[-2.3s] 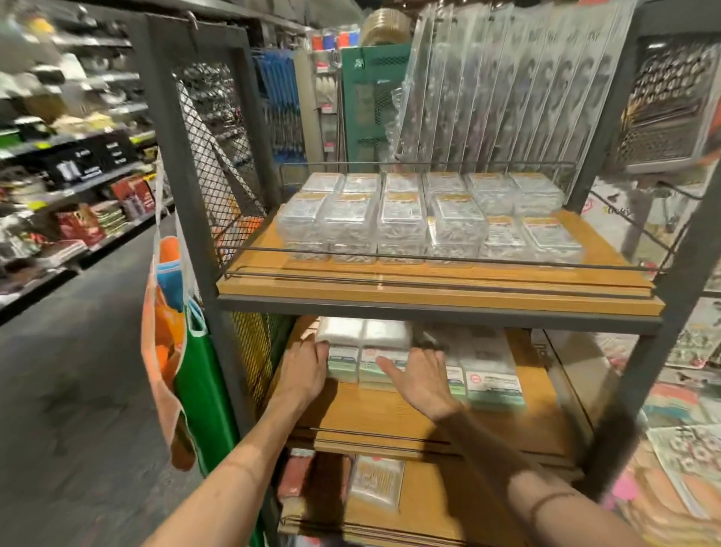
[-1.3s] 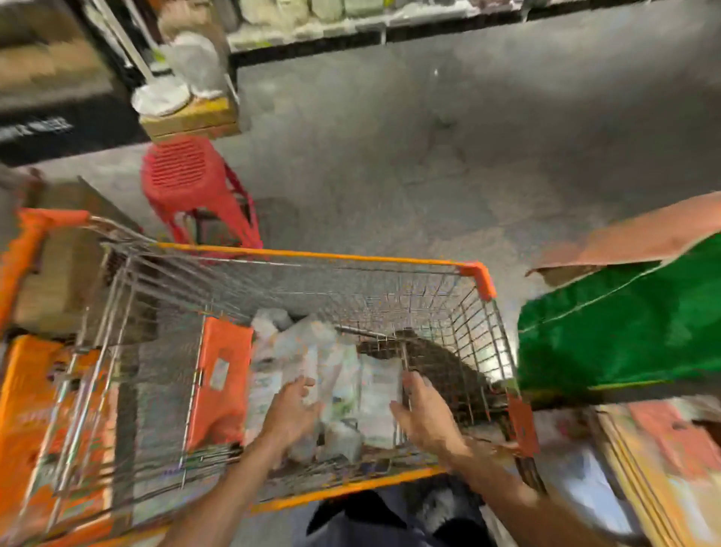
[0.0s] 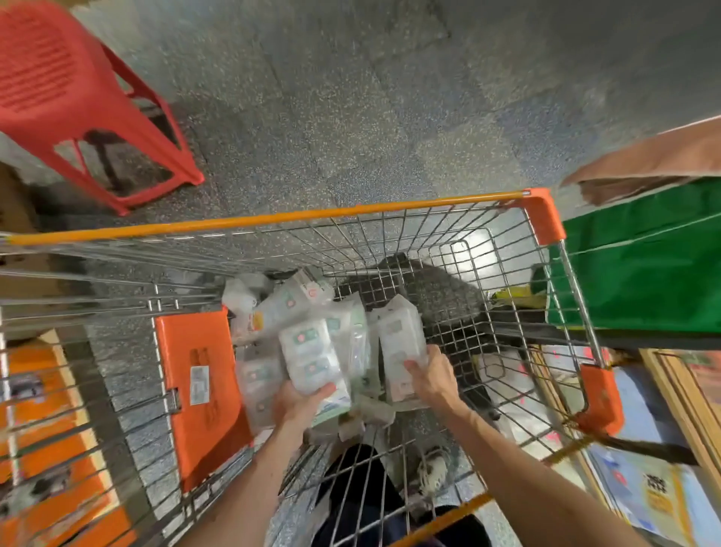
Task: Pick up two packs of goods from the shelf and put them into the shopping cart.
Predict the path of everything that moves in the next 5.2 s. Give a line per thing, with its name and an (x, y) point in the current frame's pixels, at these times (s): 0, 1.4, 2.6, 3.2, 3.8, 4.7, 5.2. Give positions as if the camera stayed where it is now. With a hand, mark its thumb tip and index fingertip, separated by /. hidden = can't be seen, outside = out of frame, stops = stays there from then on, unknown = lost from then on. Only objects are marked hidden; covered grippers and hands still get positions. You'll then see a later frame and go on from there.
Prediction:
long clear pack with green-and-white label: (313, 363) outside outside stops
long clear pack with green-and-white label: (401, 347) outside outside stops
long clear pack with green-and-white label: hidden hidden hidden hidden (321, 353) (327, 348) (376, 322)
long clear pack with green-and-white label: hidden hidden hidden hidden (399, 360) (397, 354) (455, 340)
left hand: (345, 381)/(316, 385) outside outside (503, 445)/(476, 404) (320, 409)/(302, 395) (339, 366)/(312, 360) (385, 331)/(357, 317)
right hand: (405, 359)/(420, 355) outside outside (564, 463)/(566, 428) (354, 414)/(371, 389) (403, 369)/(408, 369) (473, 331)/(476, 333)

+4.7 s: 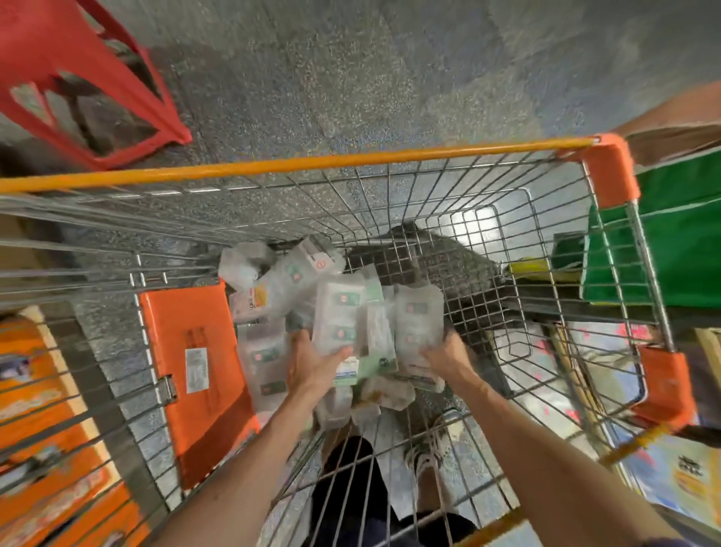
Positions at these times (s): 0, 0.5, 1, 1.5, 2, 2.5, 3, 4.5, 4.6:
long clear pack with green-and-white label: (340, 327) (411, 299) outside hidden outside outside stops
long clear pack with green-and-white label: (418, 333) (510, 319) outside hidden outside outside stops
long clear pack with green-and-white label: (266, 363) hidden hidden hidden hidden hidden hidden (281, 356) (285, 356)
long clear pack with green-and-white label: (379, 321) hidden hidden hidden hidden hidden hidden (352, 317) (358, 317)
left hand: (353, 347)/(323, 340) (424, 311)/(383, 293) outside outside outside outside (590, 470)/(559, 386) (309, 376)/(260, 393) (304, 383)/(264, 389)
right hand: (423, 349)/(428, 349) (534, 310)/(528, 312) outside unknown

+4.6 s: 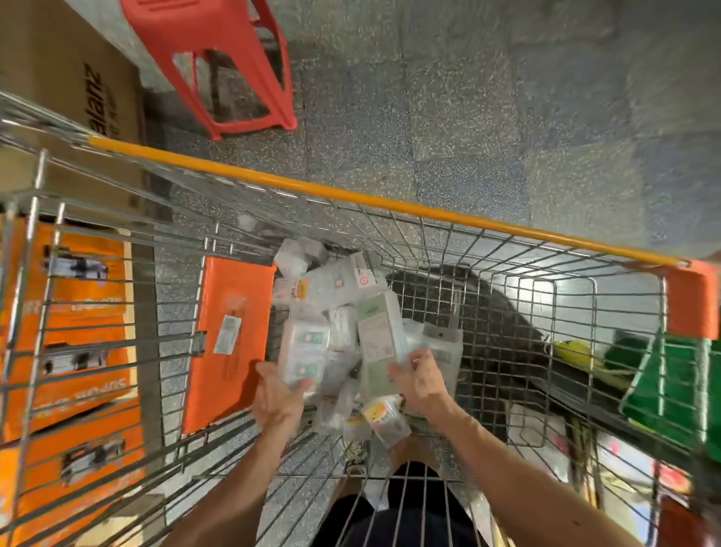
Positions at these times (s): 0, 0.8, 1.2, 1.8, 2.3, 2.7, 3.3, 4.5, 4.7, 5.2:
long clear pack with green-and-white label: (304, 351) (354, 425) hidden hidden hidden hidden hidden hidden hidden hidden
long clear pack with green-and-white label: (381, 342) (458, 498) hidden hidden hidden hidden hidden hidden hidden hidden
small clear box with orange label: (386, 421) (386, 421) (386, 421) (386, 421) (386, 421) (386, 421) (386, 421) (386, 421) (384, 417) (385, 397)
left hand: (311, 382)/(275, 373) (366, 444)/(351, 402) unknown
right hand: (391, 368)/(408, 361) (458, 485)/(433, 463) outside unknown

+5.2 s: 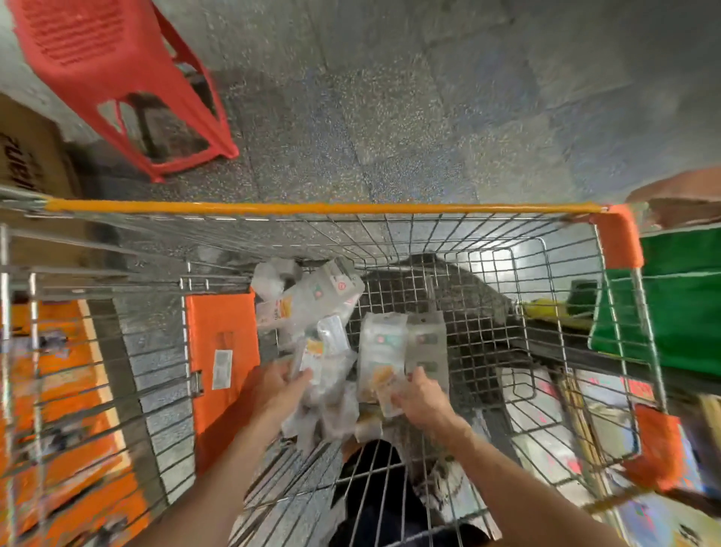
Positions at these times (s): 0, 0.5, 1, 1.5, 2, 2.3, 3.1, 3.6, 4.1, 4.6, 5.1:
small clear box with orange label: (309, 361) (632, 284) hidden hidden hidden hidden hidden hidden hidden hidden hidden
small clear box with orange label: (386, 389) outside hidden hidden hidden hidden hidden hidden hidden hidden hidden
small clear box with orange label: hidden hidden hidden hidden hidden hidden hidden hidden hidden (319, 414) (302, 420)
small clear box with orange label: hidden hidden hidden hidden hidden hidden hidden hidden hidden (346, 401) (363, 389)
left hand: (311, 370)/(302, 376) (645, 330)/(591, 223) unknown
right hand: (396, 395)/(410, 382) outside unknown

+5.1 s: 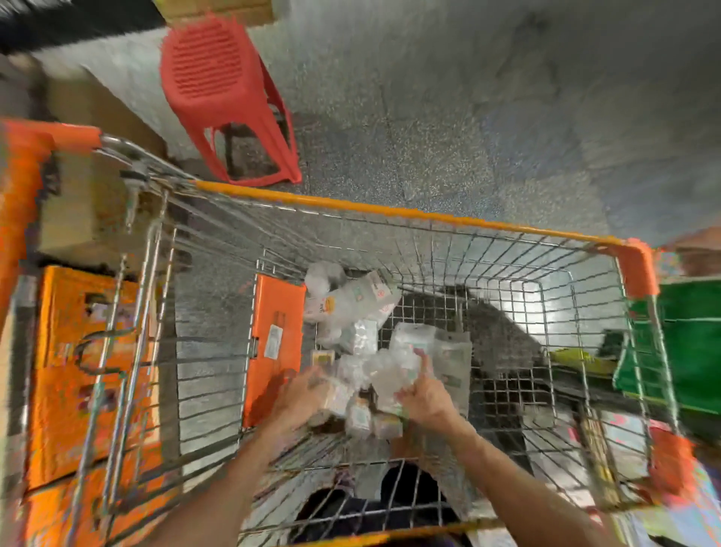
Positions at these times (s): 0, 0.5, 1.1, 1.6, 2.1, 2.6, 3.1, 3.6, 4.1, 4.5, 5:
small clear box with orange label: (335, 396) (376, 401) hidden hidden hidden hidden hidden hidden hidden hidden hidden
small clear box with orange label: (391, 378) (458, 435) hidden hidden hidden hidden hidden hidden hidden hidden hidden
long clear pack with green-and-white label: (412, 344) (412, 344) (412, 344) (412, 344) (412, 344) (412, 344) (412, 344) (412, 344) (412, 344) (407, 364) (410, 359)
left hand: (324, 383)/(326, 376) (383, 378)/(388, 358) unknown
right hand: (399, 393)/(413, 356) (478, 443)/(487, 437) unknown

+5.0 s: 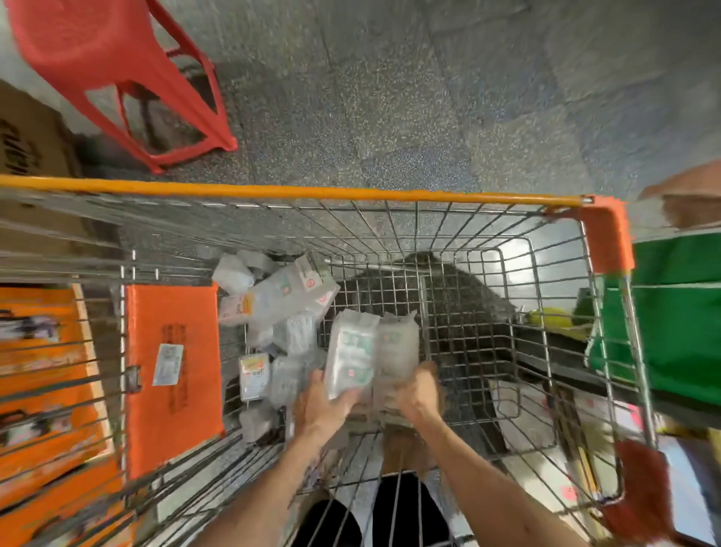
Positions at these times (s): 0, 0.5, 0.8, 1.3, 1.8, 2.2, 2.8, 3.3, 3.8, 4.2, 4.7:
long clear pack with green-and-white label: (351, 356) (336, 370) outside hidden hidden hidden hidden hidden hidden hidden hidden
long clear pack with green-and-white label: (395, 359) (434, 392) outside hidden hidden hidden hidden hidden hidden hidden hidden
left hand: (359, 388)/(330, 378) (338, 418)/(305, 375) outside/(512, 519) unknown
right hand: (401, 384)/(416, 372) (465, 424)/(473, 419) unknown

